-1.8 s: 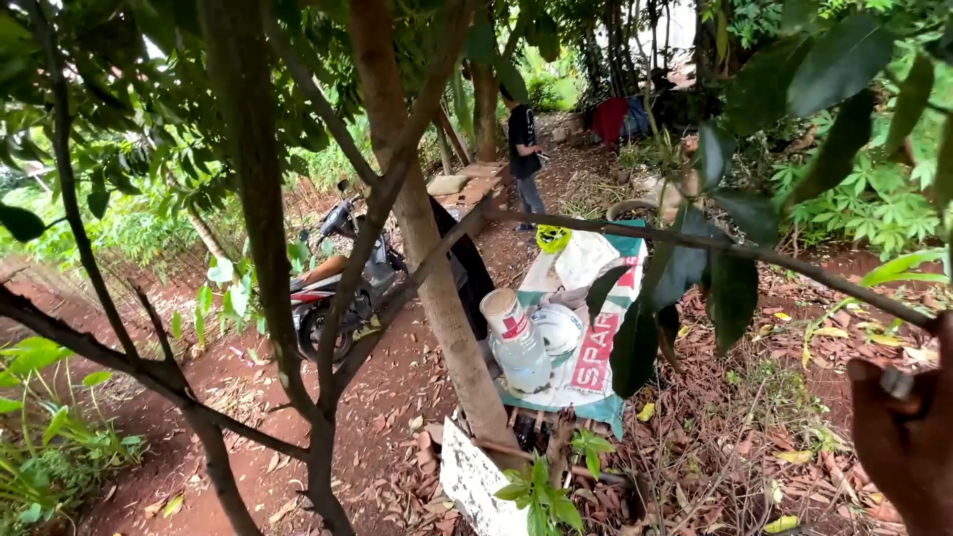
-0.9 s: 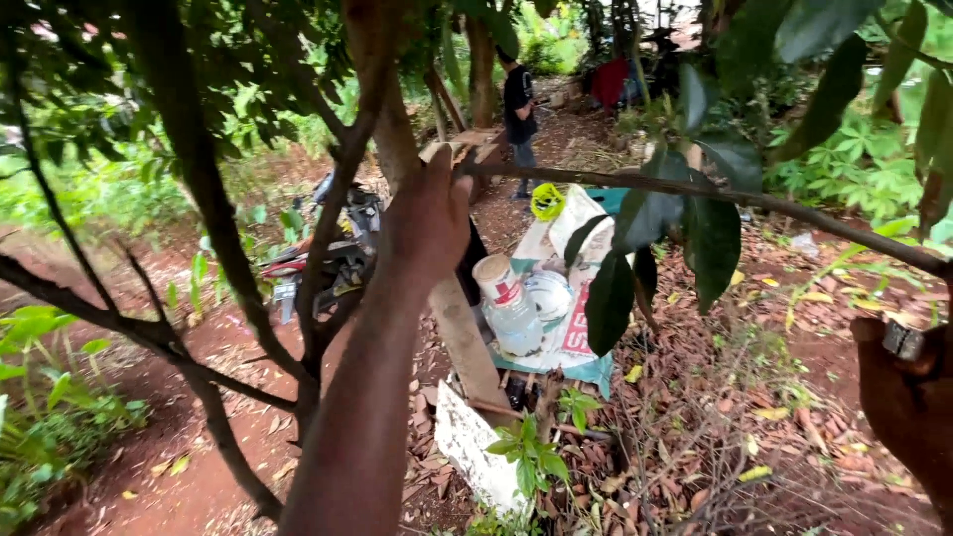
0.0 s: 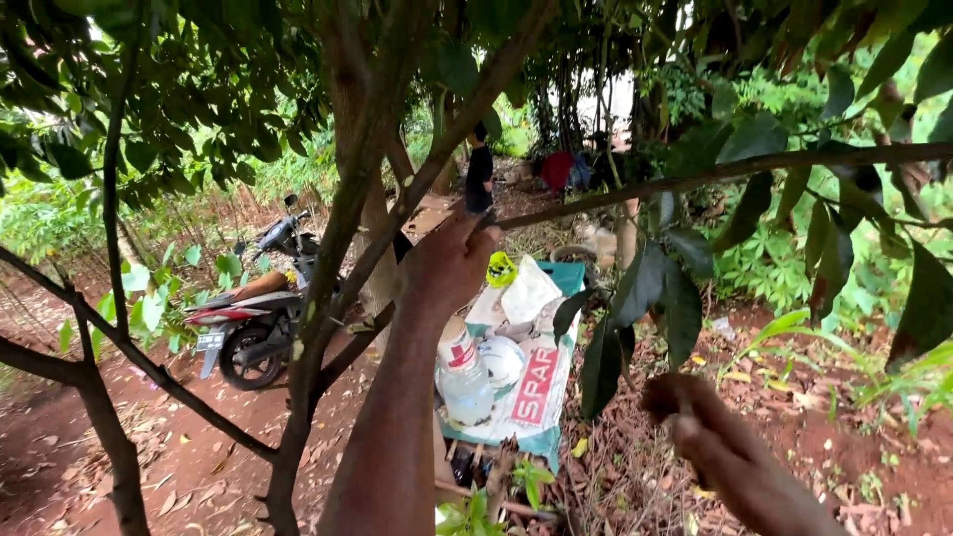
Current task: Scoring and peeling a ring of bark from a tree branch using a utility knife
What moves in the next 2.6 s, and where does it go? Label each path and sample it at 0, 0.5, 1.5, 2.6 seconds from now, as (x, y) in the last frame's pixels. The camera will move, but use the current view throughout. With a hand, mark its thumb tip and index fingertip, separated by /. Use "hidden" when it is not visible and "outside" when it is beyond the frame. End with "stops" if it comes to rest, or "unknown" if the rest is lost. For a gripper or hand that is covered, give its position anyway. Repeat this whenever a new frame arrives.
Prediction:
black and orange utility knife: (683, 408) (550, 292) (580, 328) (569, 308)
right hand: (680, 422)/(647, 390) (547, 306)/(542, 266) (550, 283)/(545, 282) (545, 245)/(561, 257)

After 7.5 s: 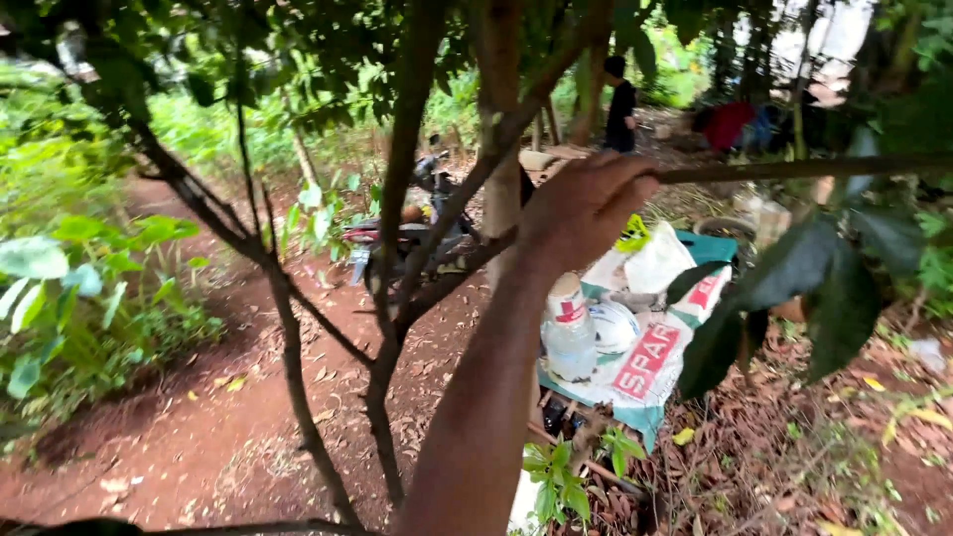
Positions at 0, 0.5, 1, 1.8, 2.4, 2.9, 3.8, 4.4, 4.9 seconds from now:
black and orange utility knife: hidden hidden (756, 496) (692, 241) (688, 237) (680, 235) (734, 123) (787, 12) outside
left hand: (650, 183)/(660, 163) (643, 177)/(656, 159) (657, 182)/(672, 162) (651, 187)/(681, 162) (656, 196)/(682, 159) (657, 192)/(677, 167) (700, 247)/(684, 183) (656, 227)/(654, 200) (682, 236)/(687, 215)

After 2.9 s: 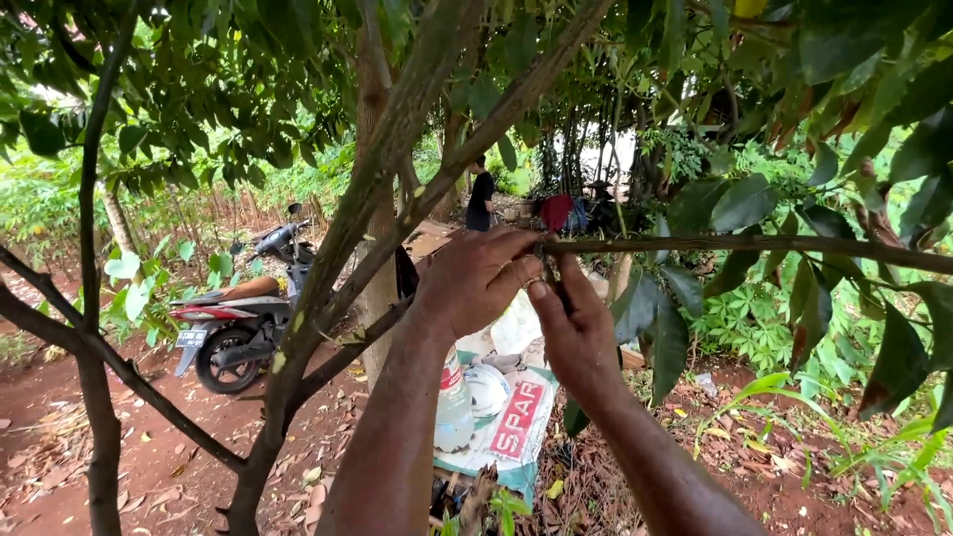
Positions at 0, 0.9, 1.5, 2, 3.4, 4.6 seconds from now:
black and orange utility knife: (555, 286) (584, 205) (608, 139) (603, 125) (592, 358) (552, 356)
left hand: (540, 252)/(548, 234) (575, 292)/(556, 246) (542, 279)/(537, 258) (561, 284)/(562, 269) (564, 263)/(576, 251) (580, 274)/(576, 307)
right hand: (532, 280)/(557, 235) (563, 256)/(569, 285) (534, 206)/(547, 224) (554, 210)/(551, 232) (583, 327)/(582, 301) (578, 277)/(568, 299)

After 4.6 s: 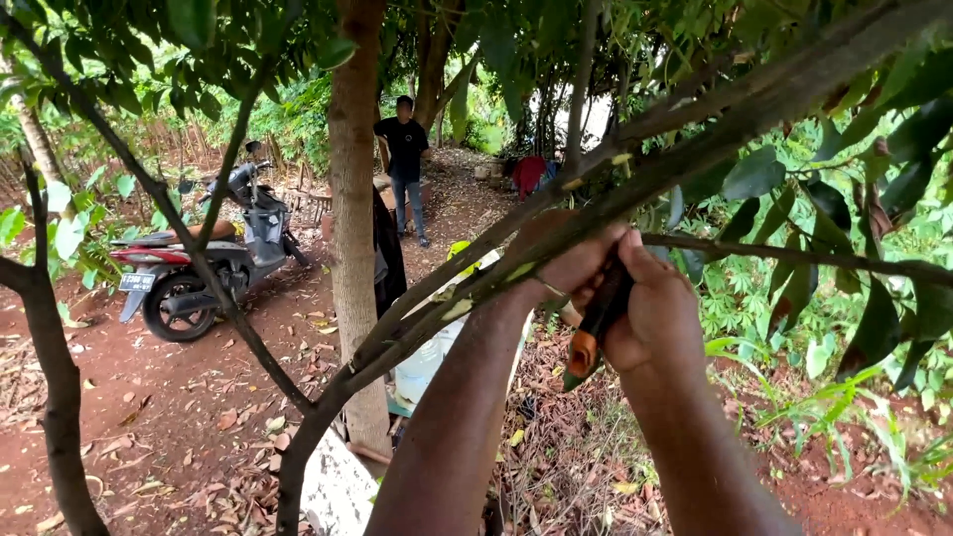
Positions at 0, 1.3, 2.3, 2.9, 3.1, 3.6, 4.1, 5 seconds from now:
black and orange utility knife: (599, 316) (638, 278) hidden hidden hidden hidden hidden hidden
left hand: (631, 235)/(618, 268) (651, 254)/(652, 245) (640, 256)/(649, 238) (645, 266)/(641, 254) (632, 259)/(619, 273) (614, 259)/(612, 274) (644, 248)/(621, 258) (636, 246)/(634, 265)
right hand: (633, 238)/(620, 259) (620, 293)/(635, 296) (652, 207)/(663, 196) (739, 186)/(744, 211) (698, 210)/(720, 215) (669, 231)/(672, 230) (677, 231)/(647, 217) (664, 243)/(676, 261)

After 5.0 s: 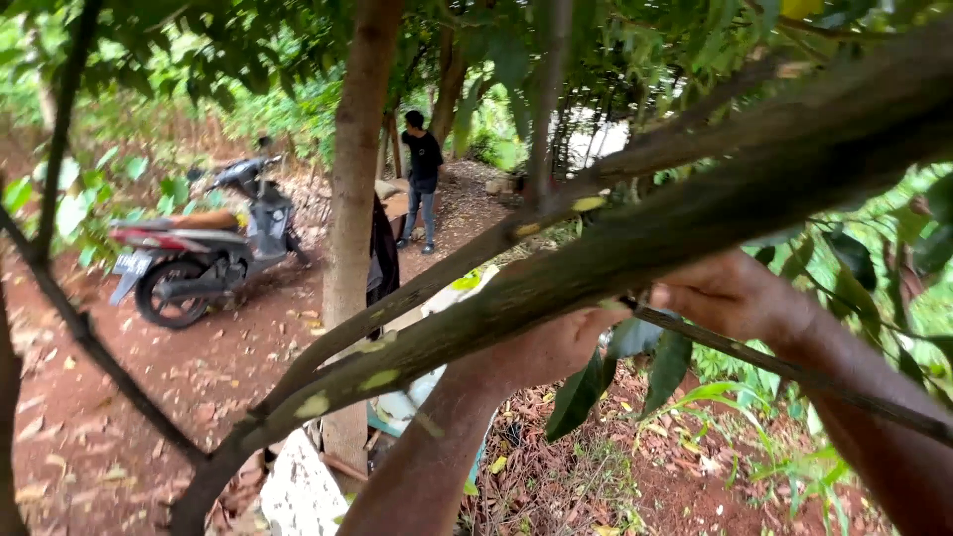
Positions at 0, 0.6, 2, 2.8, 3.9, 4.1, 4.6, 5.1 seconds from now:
black and orange utility knife: hidden (631, 372) (547, 533) (667, 413) (623, 388) (624, 385) (648, 361) (675, 348)
left hand: (619, 298)/(617, 319) (622, 311)/(615, 325) (585, 302)/(613, 268) (639, 297)/(608, 298) (648, 291)/(586, 298) (648, 289)/(591, 300) (662, 301)/(596, 307) (688, 328)/(624, 320)
right hand: (654, 297)/(668, 319) (642, 331)/(640, 353) (620, 422)/(560, 414) (646, 394)/(670, 325) (647, 341)/(654, 295) (647, 334)/(655, 290) (655, 340)/(667, 286) (662, 361)/(661, 303)

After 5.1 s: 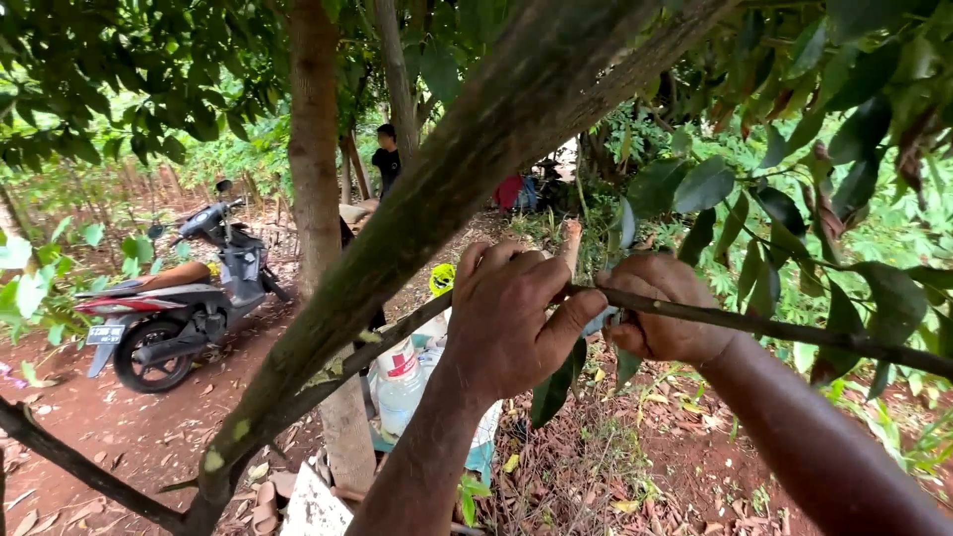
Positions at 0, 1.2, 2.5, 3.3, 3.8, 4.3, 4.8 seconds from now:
black and orange utility knife: (616, 316) (679, 361) (600, 396) (582, 379) (607, 355) (656, 378) hidden
left hand: (606, 296)/(562, 300) (597, 288)/(553, 300) (599, 284)/(555, 295) (594, 289)/(550, 292) (589, 296)/(554, 308) (616, 304)/(571, 306) (609, 302)/(590, 303)
right hand: (607, 329)/(599, 279) (655, 322)/(646, 333) (601, 339)/(612, 301) (599, 318)/(594, 312) (609, 349)/(604, 287) (658, 337)/(631, 334) (680, 265)/(665, 270)

